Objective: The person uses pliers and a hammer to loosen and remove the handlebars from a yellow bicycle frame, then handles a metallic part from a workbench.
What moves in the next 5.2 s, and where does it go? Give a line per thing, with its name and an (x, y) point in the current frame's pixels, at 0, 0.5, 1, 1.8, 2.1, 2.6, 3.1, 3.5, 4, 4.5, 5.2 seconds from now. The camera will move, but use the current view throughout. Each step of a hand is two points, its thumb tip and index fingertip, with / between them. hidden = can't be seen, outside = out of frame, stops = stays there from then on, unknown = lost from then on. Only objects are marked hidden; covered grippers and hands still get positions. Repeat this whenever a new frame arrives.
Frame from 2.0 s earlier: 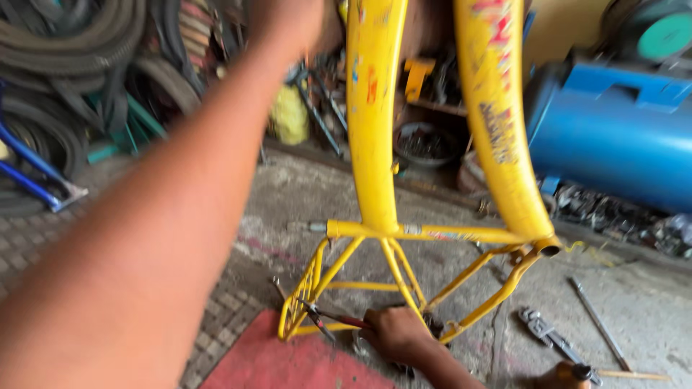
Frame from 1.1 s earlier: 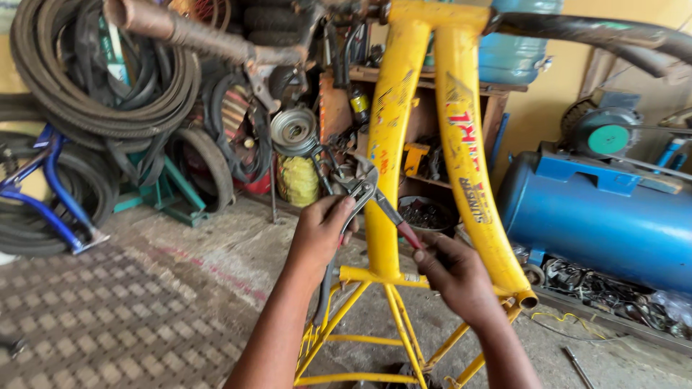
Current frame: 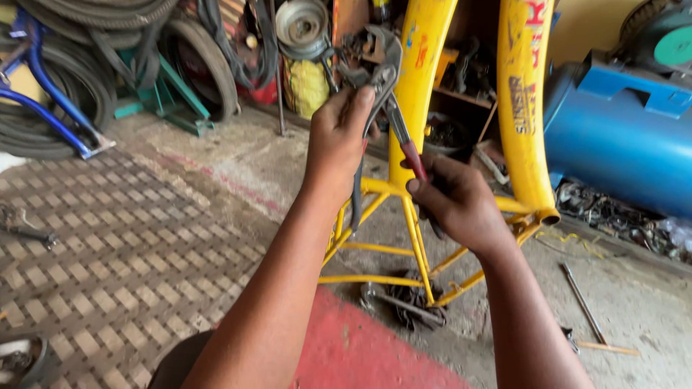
red-handled slip-joint pliers: (389, 117) (457, 6) outside outside outside outside outside outside outside outside outside
yellow bicycle frame with handlebars and fork: (465, 103) (465, 103) outside outside outside stops
left hand: (370, 88)/(380, 101) outside outside outside outside outside outside outside outside outside outside
right hand: (412, 182)/(407, 167) (425, 60)/(431, 50) outside outside outside outside outside outside outside outside outside

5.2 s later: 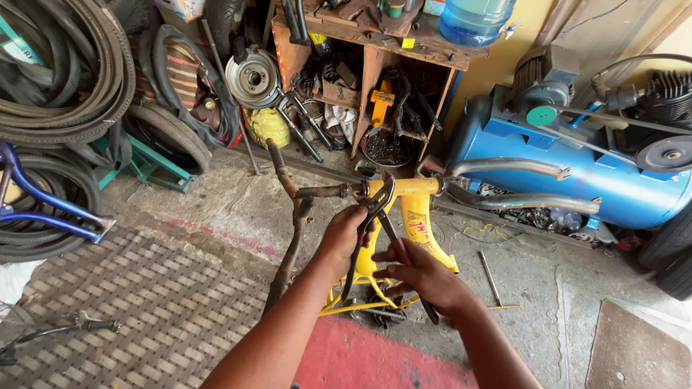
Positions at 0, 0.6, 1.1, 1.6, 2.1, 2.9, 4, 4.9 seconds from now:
red-handled slip-joint pliers: (386, 229) (383, 221) (387, 236) (364, 246) (365, 230) (365, 223) (367, 226) (363, 220)
yellow bicycle frame with handlebars and fork: (411, 225) (411, 225) (411, 225) (396, 225) (391, 218) (395, 214) (394, 215) (392, 210)
left hand: (362, 208)/(371, 216) (367, 199)/(375, 208) (371, 206)/(371, 216) (365, 219)/(351, 181) (366, 213)/(349, 172) (329, 166)/(303, 169) (317, 175)/(313, 196) (317, 167)/(314, 186)
right hand: (390, 266)/(388, 255) (379, 258)/(377, 247) (392, 275)/(402, 256) (362, 274)/(366, 267) (357, 255)/(363, 242) (356, 248)/(364, 237) (355, 260)/(356, 260) (344, 250)/(346, 246)

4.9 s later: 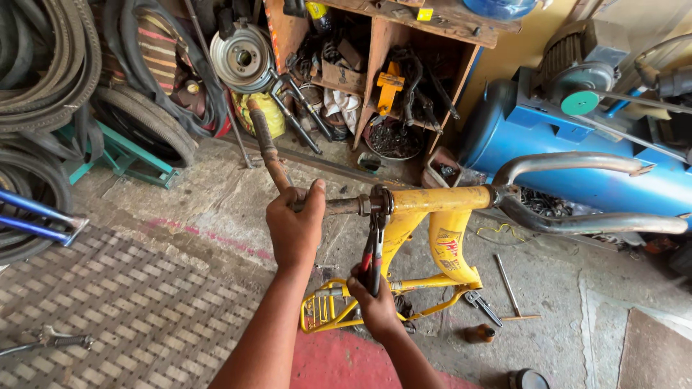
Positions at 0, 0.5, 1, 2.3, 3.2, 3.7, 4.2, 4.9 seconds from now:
red-handled slip-joint pliers: (375, 240) (381, 251) (380, 252) (377, 264) (451, 229) (422, 235) (424, 250) (401, 295)
yellow bicycle frame with handlebars and fork: (419, 238) (411, 232) (413, 232) (419, 239) (406, 252) (409, 251) (410, 253) (421, 252)
left hand: (318, 182)/(315, 206) (318, 183)/(314, 204) (316, 180)/(312, 204) (321, 184)/(316, 207) (327, 186)/(315, 218) (327, 190)/(311, 221) (325, 190)/(314, 220) (324, 187)/(314, 215)
right hand: (352, 279)/(353, 273) (366, 315)/(367, 305) (365, 318)/(363, 306) (368, 334)/(365, 309) (451, 292)/(456, 277) (437, 287)/(449, 273) (434, 288)/(435, 260) (405, 337)/(410, 332)

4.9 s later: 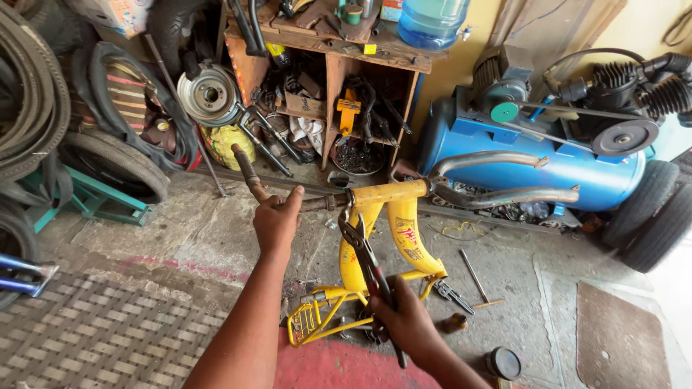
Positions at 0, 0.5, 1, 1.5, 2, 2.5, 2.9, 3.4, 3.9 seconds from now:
red-handled slip-joint pliers: (369, 268) (355, 283) (348, 238) (347, 233) (348, 233) (345, 232) (345, 231) (349, 241) (359, 255)
yellow bicycle frame with handlebars and fork: (381, 232) (379, 226) (379, 222) (378, 219) (378, 218) (378, 217) (377, 218) (374, 220) (368, 217)
left hand: (300, 188)/(294, 213) (298, 183)/(290, 198) (296, 182)/(289, 203) (294, 184)/(289, 202) (295, 184)/(289, 203) (295, 183)/(289, 201) (296, 184)/(290, 201) (295, 185)/(292, 207) (293, 184)/(288, 201)
right hand: (374, 300)/(379, 297) (356, 320)/(362, 302) (337, 272)/(343, 263) (338, 268)/(344, 258) (341, 262)/(350, 248) (333, 262)/(330, 259) (336, 258)/(332, 253) (334, 286)/(335, 279) (357, 308)/(356, 301)

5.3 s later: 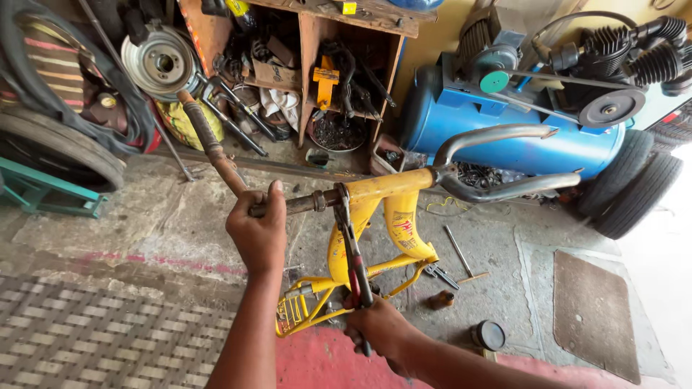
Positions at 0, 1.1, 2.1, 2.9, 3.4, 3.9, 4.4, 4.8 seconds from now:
red-handled slip-joint pliers: (354, 259) (520, 278) (503, 165) (505, 153) (441, 168) (452, 171) (423, 176) (397, 173)
yellow bicycle frame with handlebars and fork: (381, 221) (380, 237) (378, 229) (411, 226) (381, 237) (378, 232) (379, 238) (382, 238)
left hand: (277, 186)/(276, 208) (287, 190)/(267, 189) (274, 158)/(207, 131) (233, 236)/(242, 201) (260, 247)/(237, 226) (258, 195)/(251, 202) (263, 183)/(257, 187) (270, 184)/(265, 190)
right hand: (349, 320)/(347, 314) (493, 290)/(498, 290) (456, 183)/(459, 175) (521, 171)/(518, 159) (460, 189)/(459, 177) (461, 188)/(446, 162) (434, 180)/(408, 148) (405, 178)/(408, 181)

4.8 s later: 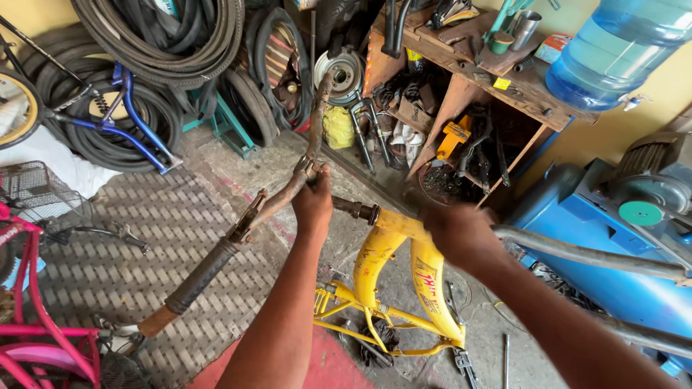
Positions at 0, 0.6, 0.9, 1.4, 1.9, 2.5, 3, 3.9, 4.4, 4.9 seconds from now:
red-handled slip-joint pliers: (416, 205) (401, 204) (409, 202) (431, 217) (376, 231) (392, 234) (368, 279) (367, 266) (370, 269) (373, 273)
left hand: (326, 170)/(323, 174) (327, 167)/(324, 176) (325, 170)/(321, 174) (318, 181)/(305, 185) (370, 214)/(374, 218) (377, 200)/(363, 179) (352, 189)/(352, 158) (340, 206)/(355, 180) (331, 192)/(320, 179) (314, 189)/(312, 181)
right hand: (417, 210)/(425, 219) (415, 223)/(404, 196) (430, 225)/(418, 202) (420, 233)/(431, 233) (391, 270)/(399, 237) (384, 275)/(390, 270) (349, 315)/(358, 303) (344, 294)/(352, 288) (340, 297)/(349, 292) (340, 311)/(351, 301)

